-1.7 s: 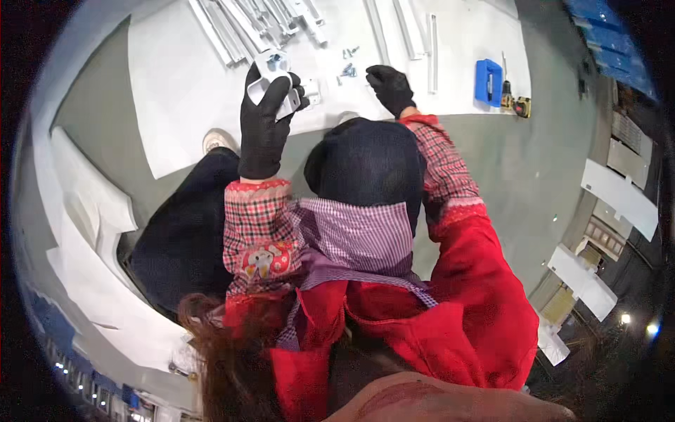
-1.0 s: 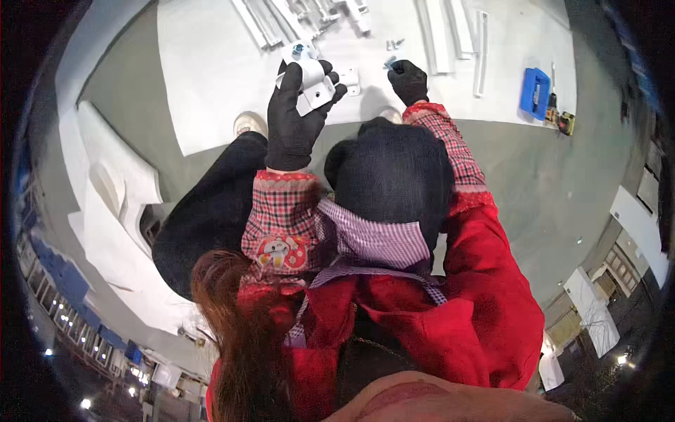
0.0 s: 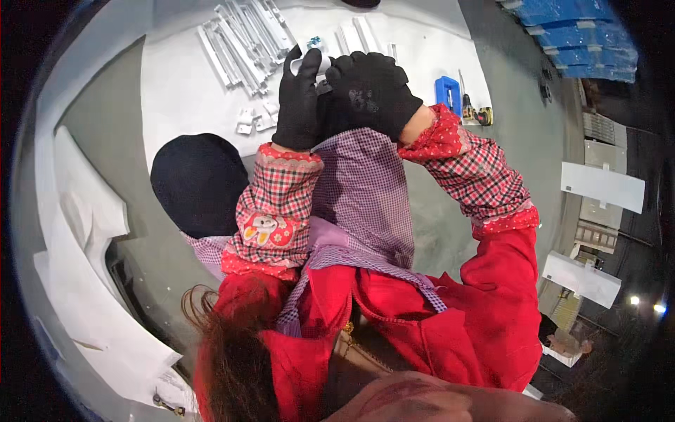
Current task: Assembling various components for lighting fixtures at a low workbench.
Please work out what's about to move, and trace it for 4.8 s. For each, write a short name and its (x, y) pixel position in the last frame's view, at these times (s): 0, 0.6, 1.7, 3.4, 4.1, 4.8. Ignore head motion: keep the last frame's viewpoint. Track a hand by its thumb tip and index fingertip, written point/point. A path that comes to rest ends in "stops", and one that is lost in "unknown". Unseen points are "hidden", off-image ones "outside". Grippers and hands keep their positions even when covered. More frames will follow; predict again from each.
left hand: (332, 72)/(308, 43) (321, 54)/(327, 48) (352, 82)/(332, 49) (307, 73)/(336, 42) (333, 80)/(325, 54) (344, 90)/(322, 46)
right hand: (336, 99)/(337, 81) (348, 87)/(344, 73) (351, 88)/(345, 72) (342, 84)/(336, 66) (347, 83)/(338, 67) (343, 88)/(339, 71)

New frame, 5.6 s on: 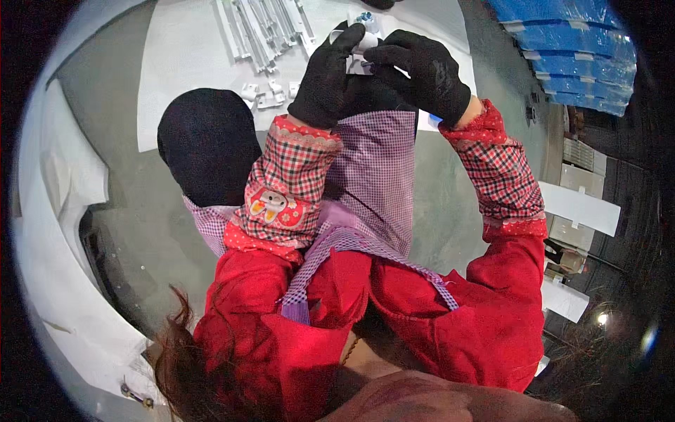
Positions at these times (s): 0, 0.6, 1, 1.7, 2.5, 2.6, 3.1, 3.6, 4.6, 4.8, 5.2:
white two-piece pipe clamp: (362, 45) (353, 41) (367, 51) (366, 59) (367, 64) (365, 64) (367, 66) (367, 63) (364, 29) (377, 25) (399, 110)
small steel bolt: hidden (375, 59) (392, 52) (397, 55) (392, 58) (389, 56) (390, 59) hidden hidden hidden hidden
left hand: (378, 69)/(364, 30) (386, 64)/(364, 22) (390, 63)/(385, 25) (401, 79)/(370, 12) (397, 77)/(371, 16) (395, 78)/(370, 15) (401, 81)/(373, 19) (395, 79)/(371, 20) (363, 41)/(351, 18) (337, 30)/(335, 23) (272, 133)/(268, 132)
right hand: (377, 73)/(375, 56) (378, 71)/(376, 55) (397, 61)/(391, 44) (401, 61)/(392, 47) (398, 61)/(393, 51) (394, 59)/(391, 52) (396, 62)/(392, 56) (395, 61)/(393, 55) (373, 35)/(377, 34) (385, 34)/(386, 34) (389, 118)/(392, 121)

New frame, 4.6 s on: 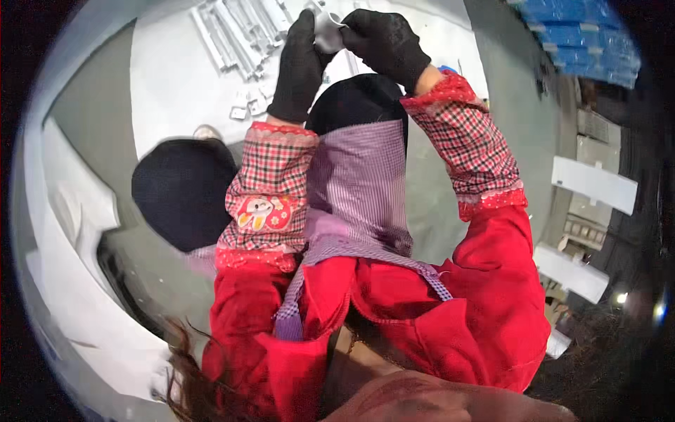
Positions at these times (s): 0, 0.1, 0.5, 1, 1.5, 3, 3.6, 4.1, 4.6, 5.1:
white two-piece pipe clamp: (327, 32) (342, 25) (392, 107) (388, 126) (370, 110) stops
white pipe clamp half: hidden hidden (299, 96) (299, 96) (299, 96) (300, 114) (296, 96) (295, 81) (304, 88) (300, 77)
white pipe clamp half: hidden hidden (268, 94) (268, 94) (268, 94) (261, 98) (274, 100) (285, 89) (293, 91) (292, 77)
left hand: (335, 41)/(318, 16) (306, 31)/(307, 23) (264, 143)/(260, 142) (285, 134)/(264, 126) (286, 134)/(264, 120) (248, 120)/(247, 117) (259, 116)/(267, 110) (276, 121)/(277, 102) (288, 118)/(287, 107) (290, 106)/(281, 88)
right hand: (345, 33)/(350, 30) (362, 28)/(365, 27) (386, 111)/(389, 114) (385, 134)/(390, 137) (323, 107)/(322, 101) (290, 147)/(292, 143) (289, 127)/(287, 133) (284, 118)/(286, 116) (291, 118)/(287, 112) (292, 107)/(289, 100)

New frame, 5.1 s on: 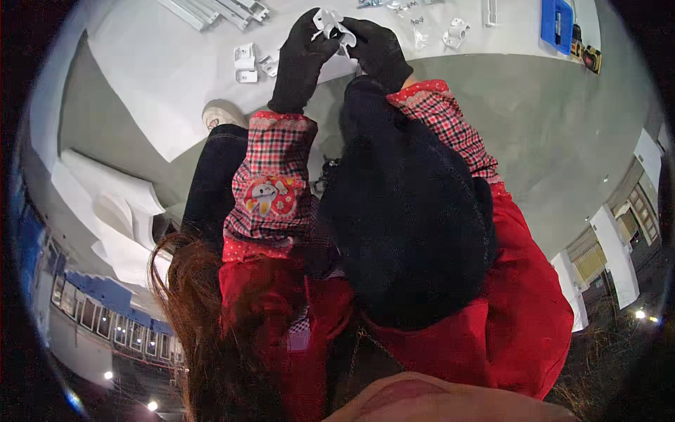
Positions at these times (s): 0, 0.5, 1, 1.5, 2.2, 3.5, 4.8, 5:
white pipe clamp half: (342, 34) (335, 35) (312, 47) (335, 49) (338, 60) (318, 63) (329, 43) (329, 44)
white pipe clamp half: (328, 25) (324, 27) (300, 40) (329, 64) (323, 61) (302, 63) (315, 42) (315, 43)
left hand: (339, 41)/(322, 12) (326, 30)/(313, 9) (305, 50)/(288, 28) (307, 35)/(335, 50) (346, 82)/(346, 66) (328, 63)/(316, 52) (356, 58)/(337, 35) (354, 56)/(335, 34)
right hand: (344, 36)/(340, 23) (342, 37)/(336, 23) (316, 62)/(308, 28) (351, 62)/(337, 46) (337, 52)/(327, 31) (407, 13)/(410, 10) (366, 35)/(364, 25) (362, 37)/(360, 27)

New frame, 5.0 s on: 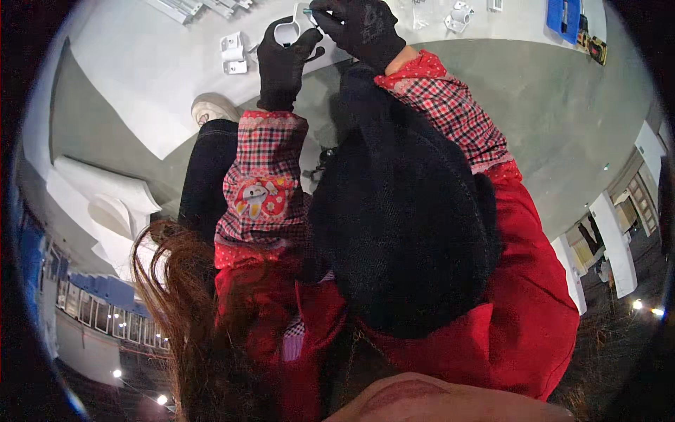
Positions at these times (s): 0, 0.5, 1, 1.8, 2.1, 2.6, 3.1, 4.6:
left hand: (320, 34)/(302, 21) (318, 34)/(298, 21) (314, 39)/(296, 25) (311, 40)/(294, 30) (312, 41)/(297, 30) (309, 41)/(295, 32) (308, 47)/(296, 34) (313, 38)/(300, 29)
right hand: (320, 13)/(318, 6) (314, 15)/(314, 6) (318, 24)/(316, 20) (312, 25)/(309, 13) (306, 31)/(309, 20) (324, 36)/(309, 18) (315, 36)/(310, 29) (310, 24)/(317, 15)

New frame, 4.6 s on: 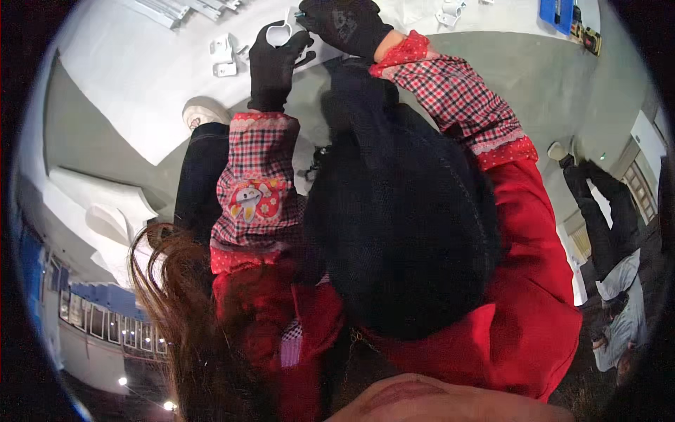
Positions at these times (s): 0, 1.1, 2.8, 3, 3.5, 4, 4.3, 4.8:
white pipe clamp half: (287, 32) (289, 11) (298, 10) (289, 21) (281, 15) (278, 21) (277, 20) (289, 23)
white pipe clamp half: (276, 32) (279, 7) (290, 8) (278, 16) (276, 15) (273, 21) (271, 20) (284, 21)
small steel bolt: (299, 14) outside hidden hidden outside outside outside hidden
small steel bolt: hidden hidden outside outside outside (333, 2) (317, 25) (284, 30)
left hand: (306, 35)/(294, 26) (298, 10)/outside (300, 18)/(285, 2) (296, 22)/(278, 11) (262, 16)/(275, 5) (253, 20)/(272, 7) (252, 19)/(268, 6) (302, 34)/(275, 11)
right hand: (303, 20)/(311, 11) outside (300, 4)/(305, 3) (306, 3)/(307, 9) outside (345, 14)/(348, 12) (333, 36)/(326, 24) (305, 28)/(292, 15)

